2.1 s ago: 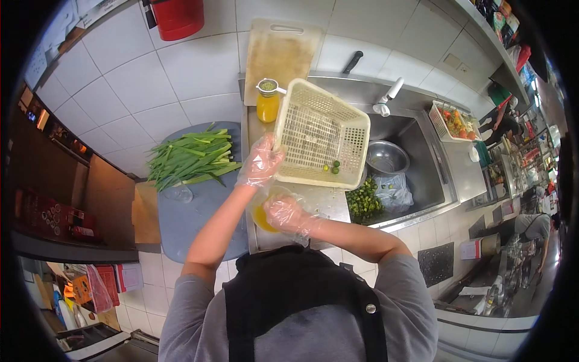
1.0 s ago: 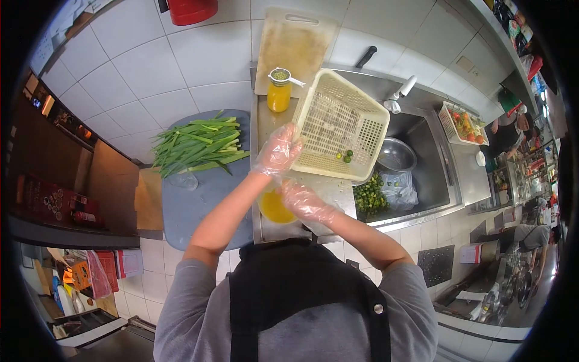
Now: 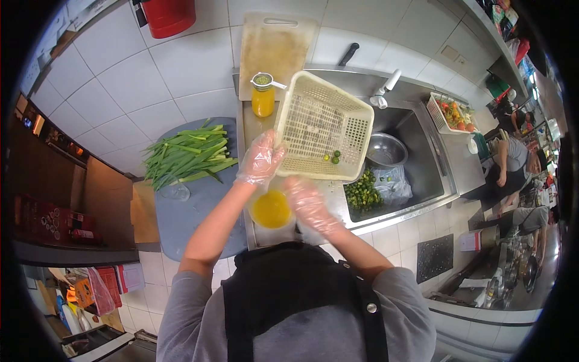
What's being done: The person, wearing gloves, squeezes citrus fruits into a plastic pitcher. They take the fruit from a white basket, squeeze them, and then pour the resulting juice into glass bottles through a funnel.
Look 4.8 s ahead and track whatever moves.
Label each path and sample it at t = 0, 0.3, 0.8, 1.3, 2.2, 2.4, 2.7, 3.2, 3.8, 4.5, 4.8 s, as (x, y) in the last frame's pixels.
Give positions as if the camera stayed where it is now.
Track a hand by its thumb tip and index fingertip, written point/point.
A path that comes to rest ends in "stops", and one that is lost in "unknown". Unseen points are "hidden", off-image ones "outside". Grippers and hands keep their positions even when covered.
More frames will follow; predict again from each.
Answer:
white plastic basket: (323, 128) (319, 127) (318, 125) (321, 136) (320, 140) stops
pair of small cut green citrus fruits: (331, 158) (331, 158) (326, 154) (337, 152) (262, 203) (262, 201) (264, 202) hidden hidden hidden hidden
small green citrus fruit: (337, 154) (333, 153) hidden hidden (348, 162) stops
left hand: (283, 146)/(277, 135) (280, 148)/(273, 139) (282, 147)/(276, 139) (286, 142)/(279, 138) (263, 202)/(264, 192) (264, 205)/(267, 194) (264, 205)/(267, 198) (258, 197)/(258, 196) (250, 201)/(251, 201) (253, 205)/(254, 198) (247, 212)/(251, 202)
right hand: (292, 187)/(290, 182) (365, 167)/(363, 164) (322, 151)/(329, 155) (343, 147)/(333, 144) (269, 202)/(262, 197) (268, 205)/(264, 202) (268, 206)/(268, 201) (274, 202)/(275, 200) (272, 200)/(270, 200) (370, 153)/(371, 153) (347, 154)/(349, 152)

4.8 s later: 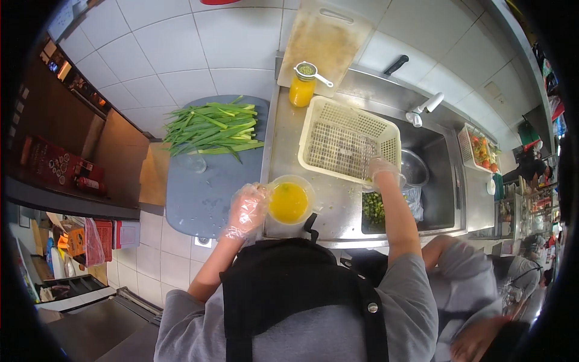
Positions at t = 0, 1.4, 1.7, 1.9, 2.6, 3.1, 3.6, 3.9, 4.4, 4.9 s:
white plastic basket: (349, 142) (349, 142) (349, 142) (349, 142) (356, 149) (413, 175) (400, 167) stops
clear plastic pitcher of juice: (289, 200) (289, 200) (289, 200) (289, 200) (289, 200) (289, 200) (289, 200) (292, 198) (310, 192) (310, 194)
small green citrus fruit: (375, 170) (287, 194) (284, 194) (293, 196) hidden hidden hidden hidden hidden hidden
left hand: (263, 200)/(269, 191) (281, 193)/(280, 194) (278, 195)/(280, 192) (288, 198)/(289, 192) (266, 183)/(272, 176) (261, 187)/(260, 179) (261, 199)/(259, 195) (263, 192)/(262, 188) (241, 185)/(241, 183) (208, 157)/(179, 158)
right hand: (373, 164)/(375, 162) (288, 197)/(288, 195) (287, 194)/(287, 195) (298, 202)/(294, 198) (363, 182)/(363, 179) (415, 183)/(416, 183) (327, 210)/(321, 193) (311, 219)/(309, 207) (325, 208)/(329, 204) (328, 204)/(329, 208)

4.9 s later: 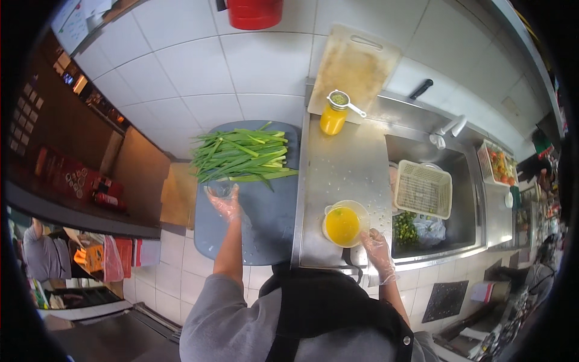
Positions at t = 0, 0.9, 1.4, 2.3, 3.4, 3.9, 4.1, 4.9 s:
clear plastic pitcher of juice: (345, 224) (350, 229) (349, 230) (379, 219) stops
empty clear glass bottle: (220, 187) (223, 178) (242, 186) (337, 185) (352, 187) stops
small white-handled strainer: (339, 100) (339, 100) (339, 100) (339, 100) (344, 91) (337, 92) (348, 88) (354, 83)
left hand: (238, 184)/(207, 185) (240, 179)/(212, 174) (261, 190)/(233, 178) (347, 202)/(329, 171) (304, 235)/(298, 219) (307, 229)/(304, 215) (311, 224)/(308, 208) (346, 97)/(344, 76)
right hand: (361, 232)/(362, 236) (367, 241)/(368, 237) (365, 237)/(362, 237) (403, 191)/(407, 182) (345, 98)/(348, 97) (344, 94)/(340, 104) (351, 91)/(348, 100) (354, 85)/(348, 96)

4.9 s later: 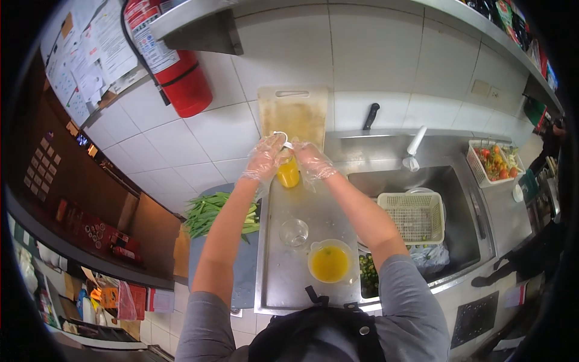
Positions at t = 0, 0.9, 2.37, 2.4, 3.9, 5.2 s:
white plastic basket: (411, 218) (411, 218) (411, 218) (409, 222) (382, 254) (382, 254)
small white-handled strainer: (280, 139) (291, 138) (432, 229) (433, 232) (440, 204) (423, 231)
left hand: (287, 151)/(283, 133) (286, 142)/(290, 132) (249, 245)/(248, 234) (252, 243)/(251, 232) (250, 238)/(246, 235) (246, 241)/(244, 238)
right hand: (292, 139)/(293, 150) (294, 145)/(294, 147) (431, 236)/(431, 241) (429, 240)/(431, 244) (437, 217)/(437, 218) (421, 240)/(422, 241)

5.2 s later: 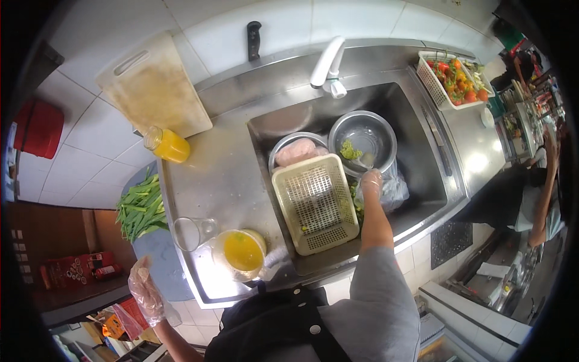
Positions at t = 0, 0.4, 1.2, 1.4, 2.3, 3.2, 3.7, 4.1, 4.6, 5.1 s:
glass bottle of yellow juice: (168, 145) (168, 145) (168, 145) (166, 146) (183, 183) (181, 189) stops
small white-handled strainer: (366, 159) (338, 141) (292, 187) (316, 193) (258, 176) (162, 181) stops
left hand: (141, 266)/(143, 258) (151, 265)/(150, 256) (171, 146)/(144, 136) (177, 135)/(156, 124) (193, 179)/(172, 156) (166, 249)/(151, 247) (182, 229)/(162, 227) (177, 229)/(163, 227) (178, 229)/(166, 228) (179, 228)/(168, 227)
right hand: (366, 170)/(368, 170) (346, 160)/(344, 162) (320, 202)/(313, 199) (332, 210)/(326, 214) (284, 193)/(284, 194) (216, 199)/(230, 170) (262, 264)/(266, 260) (279, 212)/(286, 206) (255, 223)/(256, 219) (264, 225)/(264, 221)

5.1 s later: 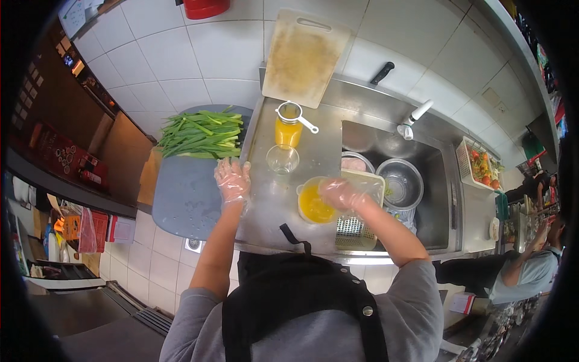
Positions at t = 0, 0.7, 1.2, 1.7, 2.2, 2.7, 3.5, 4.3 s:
right hand: (329, 196)/(327, 195) (322, 195)/(321, 193) (324, 194)/(317, 192) (335, 201)/(329, 194) (330, 199)/(329, 196) (332, 199)/(329, 191) (317, 202)/(319, 195) (355, 205)/(355, 201)

